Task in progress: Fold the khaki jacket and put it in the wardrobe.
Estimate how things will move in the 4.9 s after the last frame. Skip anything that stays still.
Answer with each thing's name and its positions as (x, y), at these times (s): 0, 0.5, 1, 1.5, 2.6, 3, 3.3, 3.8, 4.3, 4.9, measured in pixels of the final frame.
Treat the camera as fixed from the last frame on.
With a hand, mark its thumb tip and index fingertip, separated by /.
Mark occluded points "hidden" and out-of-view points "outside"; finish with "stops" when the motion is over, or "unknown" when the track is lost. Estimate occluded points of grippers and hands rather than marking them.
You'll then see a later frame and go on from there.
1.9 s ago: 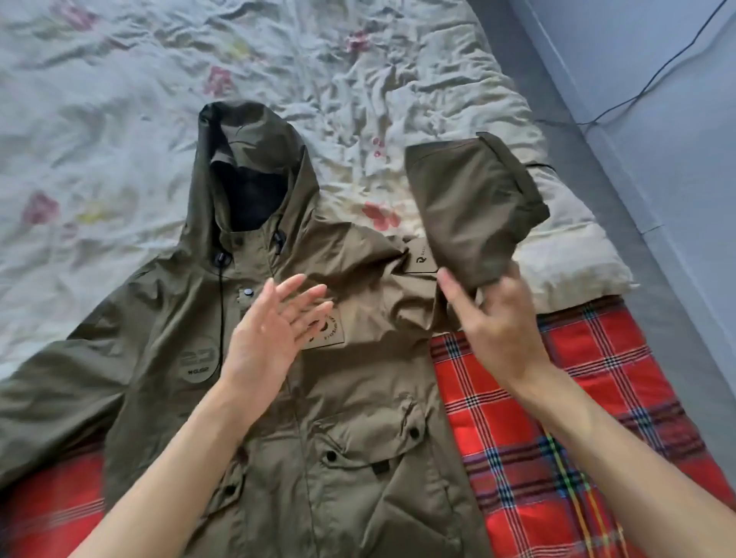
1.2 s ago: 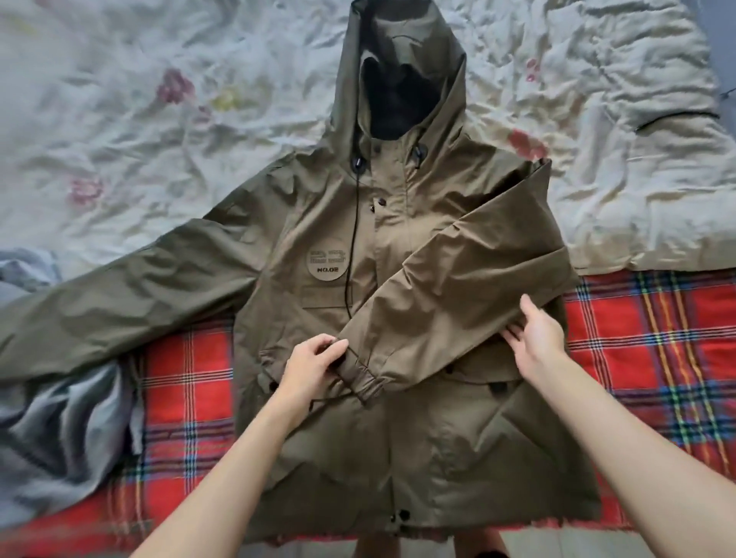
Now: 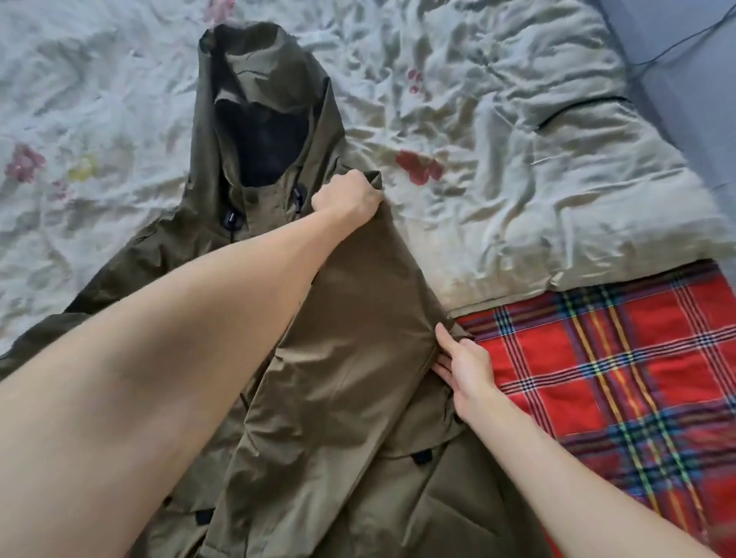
khaki hooded jacket: (305, 385) (303, 359) (302, 360) (303, 347) (290, 379) (291, 378) (290, 376) (294, 379) (286, 388) (226, 393)
left hand: (378, 186)/(356, 197) (388, 190)/(348, 193) (399, 185)/(378, 204) (383, 262)/(357, 223) (250, 463)/(225, 449) (295, 457)/(258, 429) (330, 419)/(295, 384) (328, 433)/(294, 395) (79, 438)/(72, 449) outside
right hand: (435, 329)/(436, 336) (451, 328)/(440, 330) (448, 327)/(437, 328) (448, 337)/(457, 320) (338, 342)/(323, 306) (350, 340)/(334, 305) (410, 318)/(402, 279) (355, 264)/(360, 222) (243, 375)/(229, 351) (117, 367)/(137, 309)

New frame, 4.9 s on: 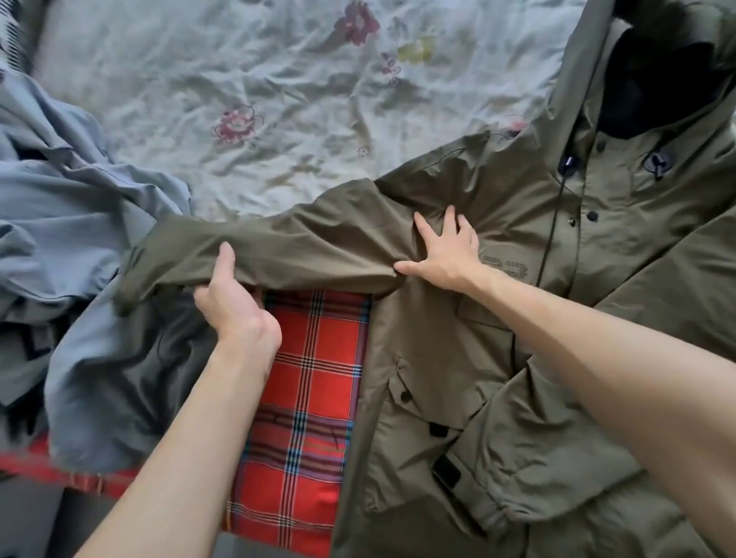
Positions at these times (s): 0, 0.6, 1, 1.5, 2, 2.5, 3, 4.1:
khaki hooded jacket: (558, 339) (579, 352) (577, 356) (581, 351) (572, 345) (573, 315) (575, 336) (574, 353)
left hand: (229, 241)/(217, 247) (418, 334)/(408, 330) (395, 287)/(389, 293) (398, 300)/(397, 314) (386, 309)/(401, 306) (455, 222)/(441, 184) (490, 272)/(490, 224) (551, 345)/(554, 328)
right hand: (394, 262)/(417, 214) outside/(686, 339) (705, 506)/(711, 507) (640, 418)/(646, 412) (459, 151)/(477, 160) (475, 259)/(494, 213) (503, 355)/(529, 318) (676, 382)/(659, 372)

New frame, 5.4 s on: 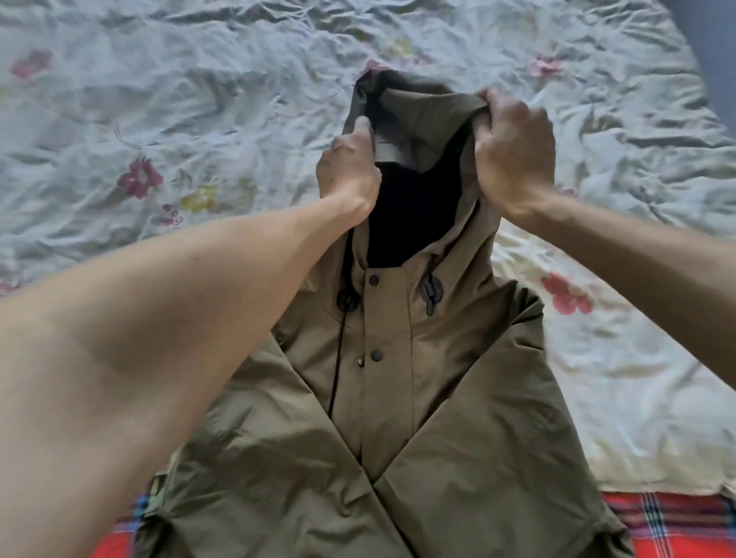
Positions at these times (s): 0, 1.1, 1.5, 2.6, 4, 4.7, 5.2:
khaki hooded jacket: (374, 460) (373, 428) (372, 433) (378, 449) outside outside outside
left hand: (355, 162)/(363, 141) (382, 210)/(368, 171) (380, 201)/(363, 166) (338, 203)/(329, 195) (279, 551)/(265, 543) (271, 547)/outside (218, 353)/(214, 382)
right hand: (490, 111)/(476, 104) (394, 222)/(424, 165) (396, 210)/(420, 167) (459, 206)/(468, 200) outside/(524, 555) (504, 551)/(507, 556) (547, 340)/(544, 374)

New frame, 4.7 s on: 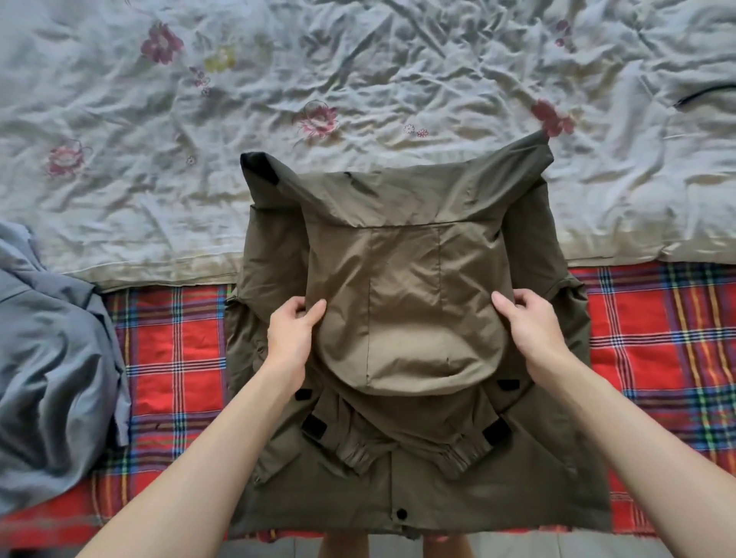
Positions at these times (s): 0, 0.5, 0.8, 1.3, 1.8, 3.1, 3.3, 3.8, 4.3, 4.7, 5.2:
khaki hooded jacket: (408, 351) (410, 347) (408, 334) (405, 317) (407, 314) (408, 342) (406, 343) (404, 350) (405, 337) (405, 285) (407, 348)
left hand: (325, 305)/(321, 314) (271, 159)/(271, 182) (264, 221)/(263, 209) (385, 215)/(373, 176) (319, 214)/(283, 190) (413, 270)/(397, 228) (372, 301)/(350, 261) (307, 271)/(279, 258) (249, 199)/(248, 190) (211, 189)/(200, 174) (236, 421)/(248, 403)
right hand: (491, 298)/(494, 304) (529, 127)/(527, 170) (541, 198)/(537, 183) (399, 211)/(401, 177) (488, 203)/(516, 173) (436, 256)/(440, 217) (444, 324)/(463, 279) (494, 268)/(529, 245) (526, 184)/(531, 171) (583, 164)/(587, 131) (586, 400)/(568, 389)

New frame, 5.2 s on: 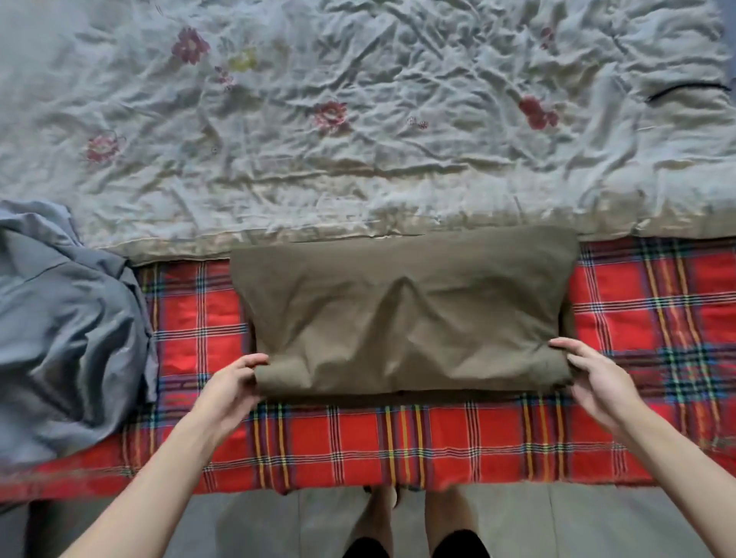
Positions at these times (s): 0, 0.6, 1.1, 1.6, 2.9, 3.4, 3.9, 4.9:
khaki hooded jacket: (408, 316) (408, 329) (408, 330) (405, 329) (408, 326) (332, 445) hidden hidden
left hand: (256, 376)/(267, 360) (290, 364)/(266, 346) (391, 292)/(382, 260) (304, 281)/(267, 262) (271, 382)/(264, 392) (13, 341)/outside unknown
right hand: (566, 356)/(550, 345) (522, 353)/(544, 324) (413, 285)/(414, 253) (499, 272)/(524, 243) (532, 359)/(550, 356) (560, 154)/(561, 125) unknown

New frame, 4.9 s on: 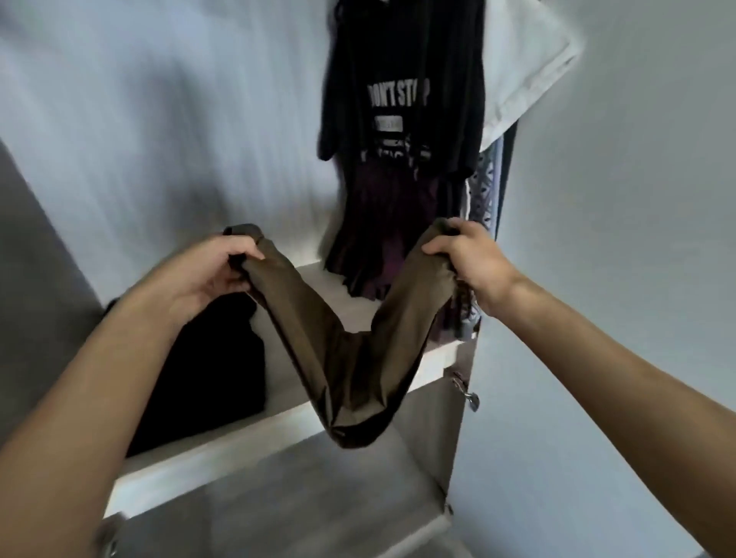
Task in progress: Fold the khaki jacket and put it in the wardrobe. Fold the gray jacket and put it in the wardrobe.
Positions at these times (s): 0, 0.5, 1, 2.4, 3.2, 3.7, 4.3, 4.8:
khaki hooded jacket: (354, 374) (257, 297) (155, 267) (163, 346) (167, 365) (161, 351) (167, 362) (158, 369)
left hand: (265, 254)/(266, 243) (106, 272)/(108, 267) (84, 289)/(65, 276) (80, 440)/(6, 479) (136, 374)/(83, 392) (128, 383)/(78, 405) (117, 417)/(79, 436) (176, 338)/(157, 329)
right hand: (423, 246)/(422, 236) (268, 198)/(261, 186) (179, 198)/(177, 190) (170, 275)/(154, 260) (121, 307)/(126, 302) (179, 361)/(155, 363) (156, 339)/(140, 330) (215, 320)/(210, 323)

